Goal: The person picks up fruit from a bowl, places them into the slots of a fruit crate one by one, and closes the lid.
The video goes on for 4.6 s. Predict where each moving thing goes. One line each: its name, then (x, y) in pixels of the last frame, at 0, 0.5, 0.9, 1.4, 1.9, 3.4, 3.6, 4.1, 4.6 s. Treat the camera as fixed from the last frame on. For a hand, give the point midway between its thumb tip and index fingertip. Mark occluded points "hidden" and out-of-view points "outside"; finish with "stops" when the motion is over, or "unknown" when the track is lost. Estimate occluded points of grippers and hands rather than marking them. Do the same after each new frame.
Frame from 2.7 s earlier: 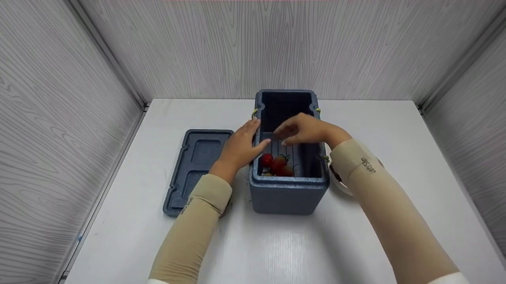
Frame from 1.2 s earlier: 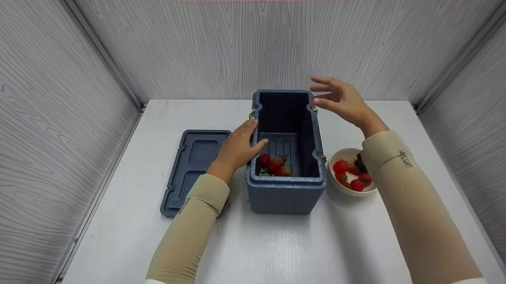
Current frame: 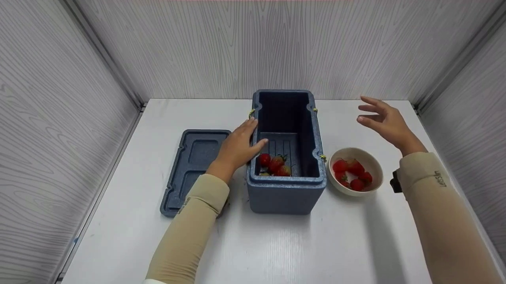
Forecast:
round bright red strawberry: (340, 166) (340, 166) (340, 166) (340, 166) (340, 166) (343, 152) (348, 142) (357, 119) (353, 106)
right hand: (355, 105) (356, 125) (352, 142) (346, 155) (338, 159) (340, 148) (345, 139) (353, 117) (349, 103)

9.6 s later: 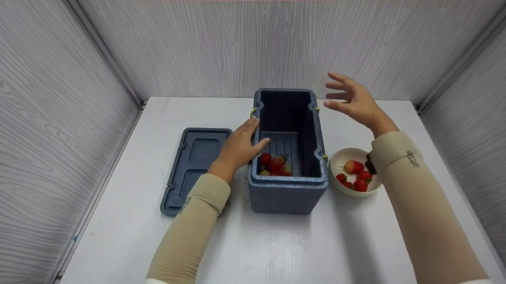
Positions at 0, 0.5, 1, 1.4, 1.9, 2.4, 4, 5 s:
small red strawberry: (341, 178) (341, 178) (341, 178) (341, 178) (341, 178) (341, 178) (340, 166) (349, 132)
right hand: (322, 86) (340, 94) (352, 108) (354, 123) (346, 149) (340, 163) (335, 164) (343, 129)

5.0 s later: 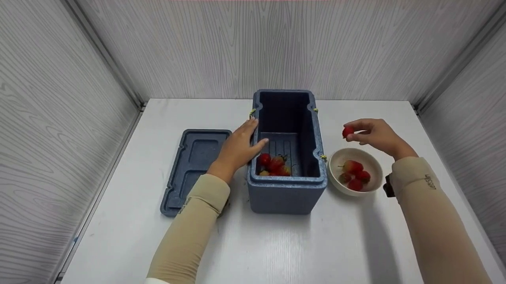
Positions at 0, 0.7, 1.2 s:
small red strawberry: (348, 132) (335, 110) hidden
right hand: (341, 129) (329, 107) unknown

